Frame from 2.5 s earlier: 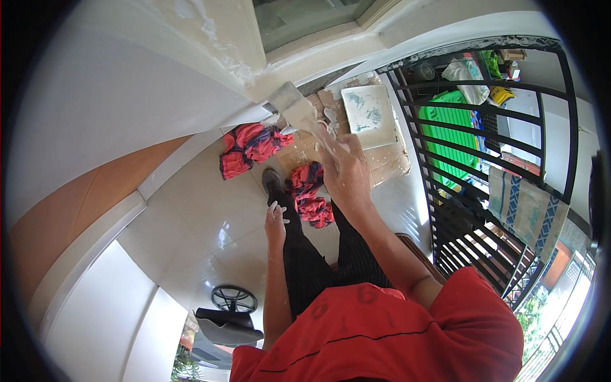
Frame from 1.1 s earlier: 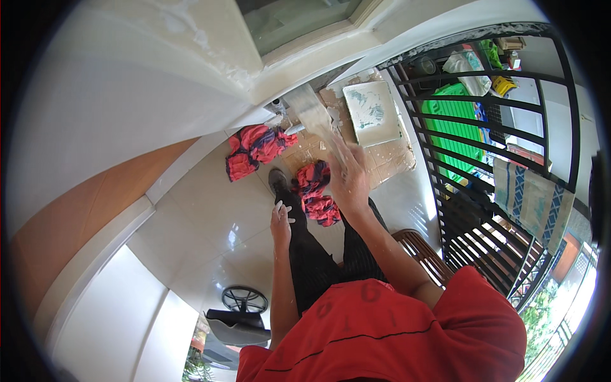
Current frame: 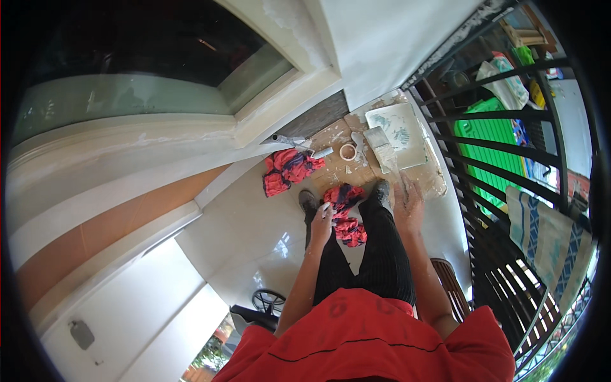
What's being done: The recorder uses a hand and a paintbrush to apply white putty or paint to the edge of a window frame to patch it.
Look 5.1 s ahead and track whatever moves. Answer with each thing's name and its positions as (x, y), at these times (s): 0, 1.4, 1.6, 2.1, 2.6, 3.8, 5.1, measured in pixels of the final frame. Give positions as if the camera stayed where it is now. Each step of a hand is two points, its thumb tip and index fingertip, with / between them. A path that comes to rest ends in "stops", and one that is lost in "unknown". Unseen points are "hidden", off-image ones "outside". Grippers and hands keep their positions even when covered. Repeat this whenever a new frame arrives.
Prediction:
paint-covered wide paintbrush: (388, 160) (261, 152) (260, 149) (290, 186) (365, 206) (394, 149) (391, 153)
left hand: (330, 209)/(329, 203) (266, 228)/(269, 223) (270, 226)/(273, 221) (267, 227)/(270, 221) (280, 224)/(282, 220) (314, 230)/(312, 229) (315, 236)/(315, 235)
right hand: (401, 185)/(403, 175) (276, 175)/(276, 161) (272, 172)/(273, 159) (301, 211)/(304, 198) (365, 220)/(369, 216) (396, 150)/(396, 155) (394, 157)/(392, 160)

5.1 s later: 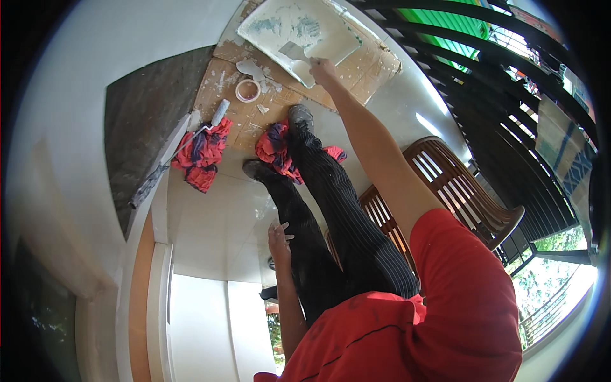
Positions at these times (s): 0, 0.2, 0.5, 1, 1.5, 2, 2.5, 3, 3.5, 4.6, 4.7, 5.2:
paint-covered wide paintbrush: (305, 57) (307, 57) (324, 77) (305, 67) (302, 62) (245, 146) (139, 292) (155, 286) (141, 275) (129, 282) (130, 280) (172, 262)
left hand: (278, 227)/(276, 220) (272, 225)/(270, 216) (255, 234)/(252, 224) (280, 227)/(279, 220) (281, 226)/(278, 218) (259, 235)/(254, 222) (244, 256)/(241, 245) (242, 257)/(240, 247) stops
right hand: (312, 60)/(312, 65) (325, 66)/(321, 75) (332, 83)/(332, 87) (309, 70)/(312, 72) (318, 70)/(317, 82) (298, 177)/(282, 160) (181, 300)/(159, 295) (196, 294)/(176, 292) (186, 283)/(165, 281) (170, 287)/(149, 283) (172, 285)/(151, 281) (218, 275)/(202, 271)

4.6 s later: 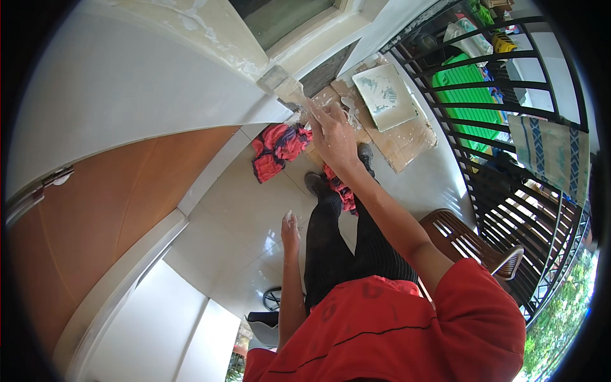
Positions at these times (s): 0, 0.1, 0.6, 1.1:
paint-covered wide paintbrush: (292, 94) (291, 95) (315, 119) (345, 148)
right hand: (313, 120)/(310, 102) (314, 121)/(310, 104) (335, 150)/(333, 134) (357, 166)/(357, 154)

